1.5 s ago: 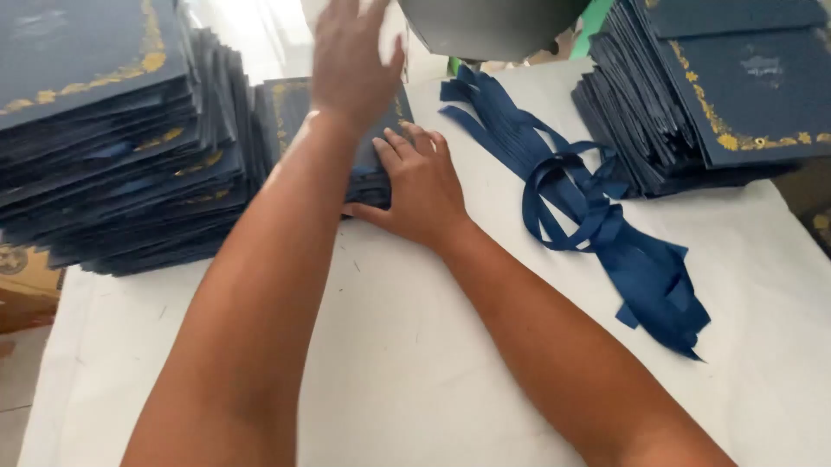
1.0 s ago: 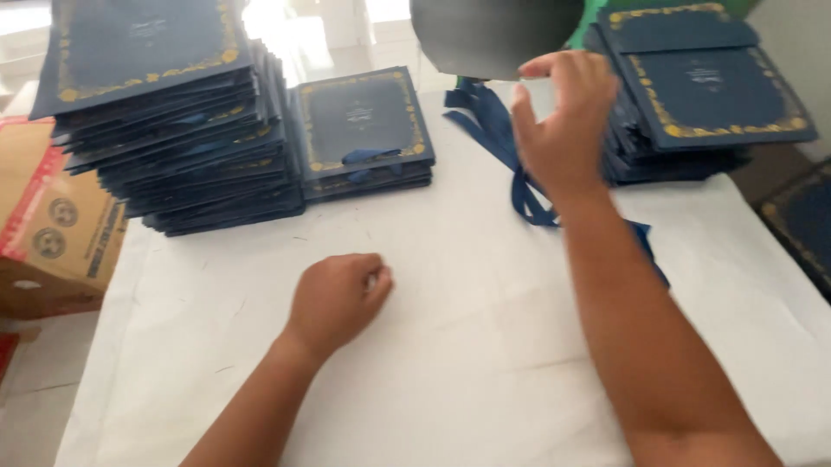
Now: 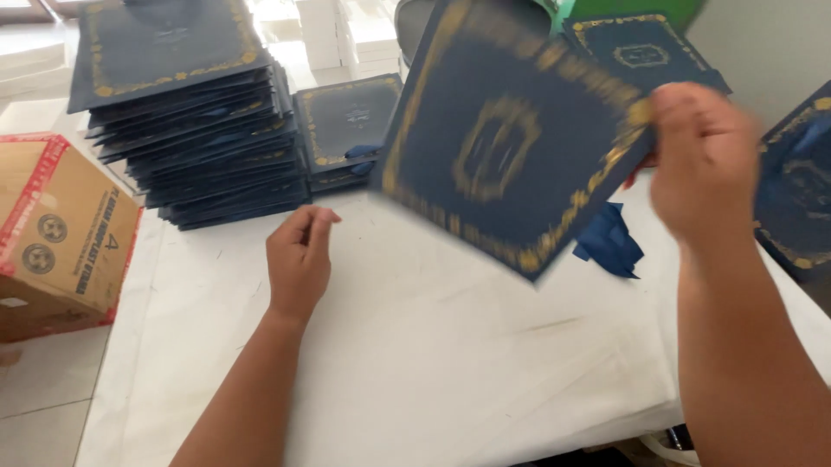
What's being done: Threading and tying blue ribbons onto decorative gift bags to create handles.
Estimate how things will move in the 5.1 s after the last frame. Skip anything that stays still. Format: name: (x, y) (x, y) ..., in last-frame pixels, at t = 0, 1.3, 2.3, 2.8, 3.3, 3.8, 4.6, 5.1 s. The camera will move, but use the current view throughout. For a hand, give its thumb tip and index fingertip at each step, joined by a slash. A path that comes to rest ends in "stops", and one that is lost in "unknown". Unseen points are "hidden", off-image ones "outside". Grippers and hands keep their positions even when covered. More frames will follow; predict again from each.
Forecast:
navy gift bag with gold floral border: (506, 140) (417, 344) (412, 332) stops
blue satin ribbon: hidden hidden (467, 221) (481, 236) (497, 228) (500, 230) (499, 234) (503, 239)
left hand: (324, 213)/(340, 226) (421, 357)/(426, 279) (409, 261)/(383, 268) (412, 269)/(405, 274) (397, 249)/(397, 258) (411, 248)/(414, 253) (401, 241)/(403, 235) (403, 241)/(404, 236)
right hand: (665, 91)/(646, 140) (519, 204)/(527, 193) (498, 181)/(519, 180) (490, 173)/(505, 148) (414, 257)/(407, 222) (408, 251)/(410, 231) (411, 242)/(412, 243) (411, 238)/(412, 241)

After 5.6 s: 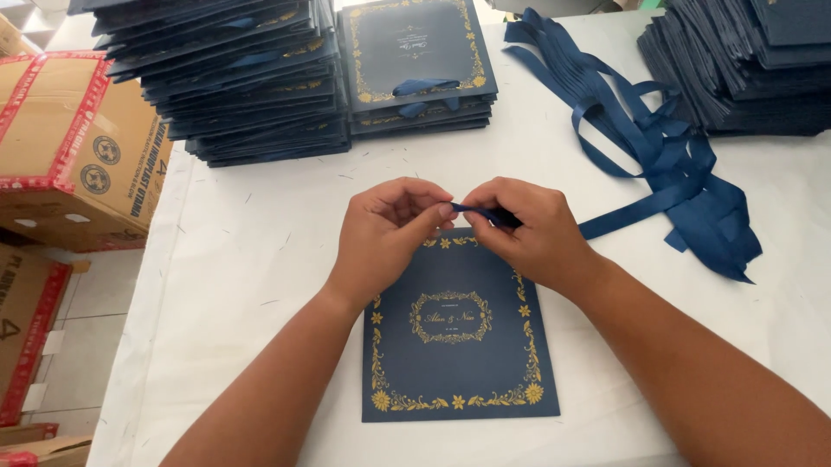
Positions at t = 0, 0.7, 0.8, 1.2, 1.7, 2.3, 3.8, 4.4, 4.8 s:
navy gift bag with gold floral border: (454, 322) (454, 322) (454, 322) (454, 322) (454, 322) (456, 322) (458, 347) stops
blue satin ribbon: (590, 228) (587, 231) (588, 231) (589, 228) (591, 229) (595, 220) (569, 240) stops
left hand: (452, 209)/(454, 199) (450, 219)/(458, 211) (447, 221)/(456, 213) (445, 226)/(455, 219) (454, 220)/(453, 215) (470, 272)/(465, 223) (429, 265)/(438, 256) (447, 264)/(444, 250) (445, 256)/(436, 243)
right hand: (463, 211)/(460, 205) (471, 210)/(462, 206) (468, 210)/(461, 209) (462, 216)/(453, 223) (465, 212)/(462, 219) (475, 212)/(478, 216) (450, 252)/(458, 257) (450, 254)/(457, 257) (449, 252)/(446, 224)

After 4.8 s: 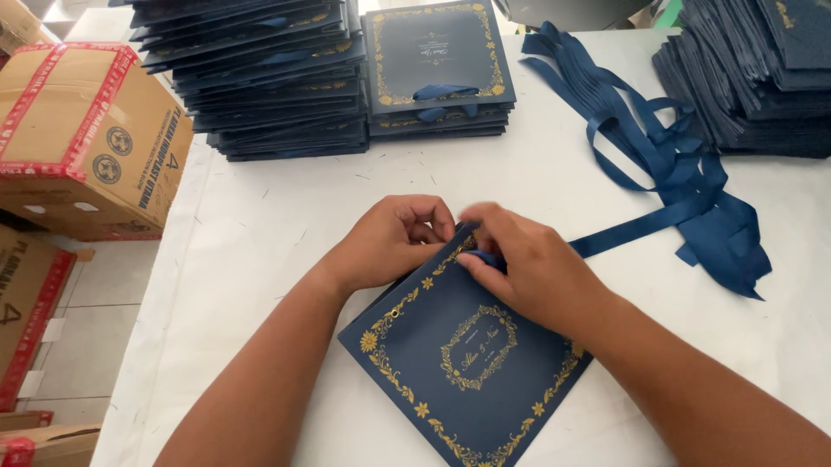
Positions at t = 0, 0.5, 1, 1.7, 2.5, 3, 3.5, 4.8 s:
navy gift bag with gold floral border: (473, 348) (478, 354) (481, 352) (520, 370) stops
blue satin ribbon: (591, 244) (561, 243) (472, 209) (416, 209) (504, 216) (516, 223) (526, 221) (522, 229)
left hand: (462, 258)/(453, 245) (383, 198)/(384, 171) (481, 241)/(476, 228) (290, 122)/(299, 123) (490, 212)/(491, 213) (484, 213)/(479, 169) (473, 200)/(479, 196) (473, 218)/(477, 209)
right hand: (467, 254)/(465, 227) (471, 277)/(468, 232) (464, 249)/(460, 242) (476, 274)/(516, 240) (495, 214)/(499, 178) (502, 205)/(496, 202) (493, 207)/(491, 211) (491, 213)/(480, 213)

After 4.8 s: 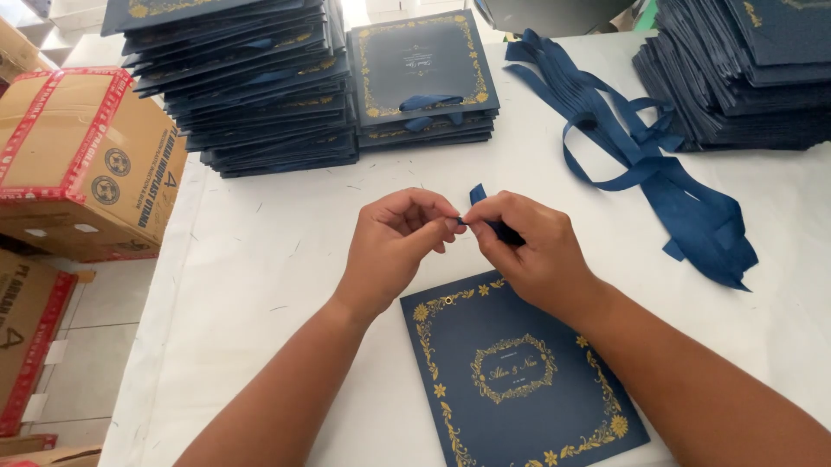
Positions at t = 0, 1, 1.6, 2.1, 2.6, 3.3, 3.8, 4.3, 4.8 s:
navy gift bag with gold floral border: (514, 370) (514, 370) (514, 370) (506, 349) (504, 319) (504, 315) (520, 323) (504, 351) (506, 353)
blue satin ribbon: (504, 231) (505, 226) (522, 226) (551, 244) (519, 210) (520, 203) (509, 234) (464, 268) (466, 270)
left hand: (457, 222)/(460, 213) (457, 228)/(462, 214) (467, 266)/(449, 259) (440, 283)/(435, 275) (436, 271)/(434, 267) (425, 256)/(436, 257) (414, 233)/(415, 208) (384, 204)/(366, 222) (411, 256)/(400, 261)
right hand: (473, 217)/(463, 217) (472, 218)/(470, 222) (500, 198)/(496, 198) (461, 268)/(467, 274) (453, 263)/(463, 268) (446, 263)/(453, 264) (434, 289)/(435, 233) (504, 186)/(508, 196) (492, 233)/(504, 240)

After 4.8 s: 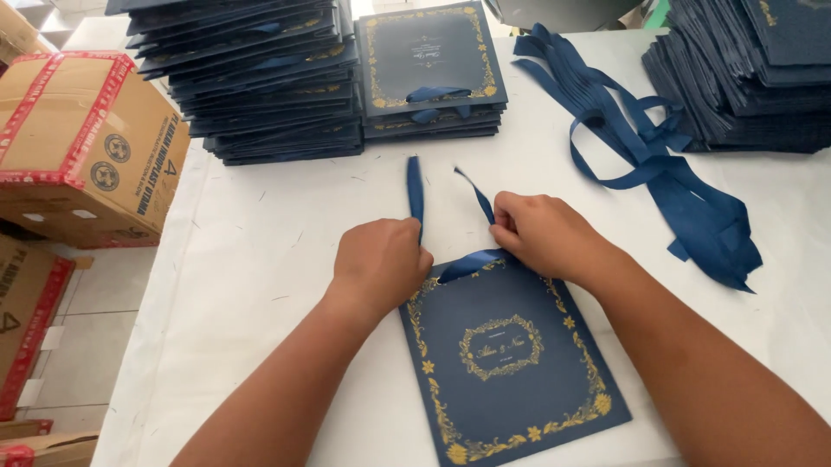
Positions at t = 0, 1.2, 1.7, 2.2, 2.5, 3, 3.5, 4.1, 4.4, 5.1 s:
navy gift bag with gold floral border: (506, 349) (487, 364) (494, 390) (480, 370) (479, 361) stops
blue satin ribbon: (467, 265) (470, 279) (473, 302) (456, 269) (451, 255) (444, 250) (447, 250) (458, 244) stops
left hand: (413, 250)/(402, 255) (428, 244)/(418, 248) (444, 220)/(421, 199) (431, 189)/(430, 190) (413, 170)/(417, 175) (423, 188)/(428, 183) (433, 184)/(433, 187) (417, 190)/(432, 181) (431, 203)/(436, 181) (419, 199)/(440, 180)
right hand: (495, 228)/(506, 236) (494, 212)/(496, 213) (477, 233)/(481, 235) (469, 199)/(460, 196) (440, 199)/(440, 217) (442, 201)/(450, 216) (435, 203)/(440, 193) (444, 198)/(447, 202) (441, 209)/(445, 210) (439, 210)/(444, 212)

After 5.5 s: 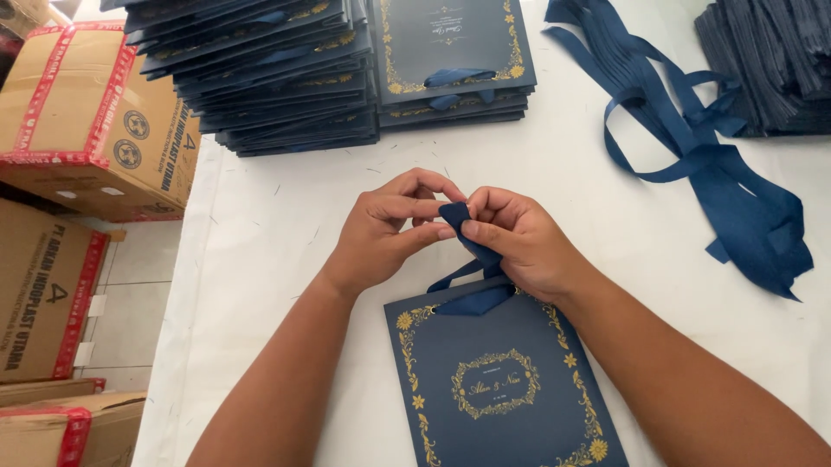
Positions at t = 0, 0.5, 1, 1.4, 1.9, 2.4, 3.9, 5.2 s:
navy gift bag with gold floral border: (497, 385) (497, 385) (490, 339) (495, 320) (483, 353) (476, 346) (481, 333) (495, 338)
blue satin ribbon: (482, 257) (474, 244) (450, 213) (463, 211) (452, 261) (443, 235) (454, 233) (470, 227)
left hand: (456, 229)/(464, 203) (455, 197)/(459, 197) (395, 161)/(402, 166) (441, 195)/(442, 177) (440, 278)/(460, 187) (427, 255)/(422, 138) (448, 228)/(444, 139) (457, 205)/(461, 203)
right hand: (462, 221)/(468, 219) (449, 248)/(461, 205) (466, 222)/(460, 236) (463, 213)/(469, 215) (442, 255)/(448, 268) (443, 242)/(448, 249) (463, 227)/(459, 233) (477, 211)/(485, 203)

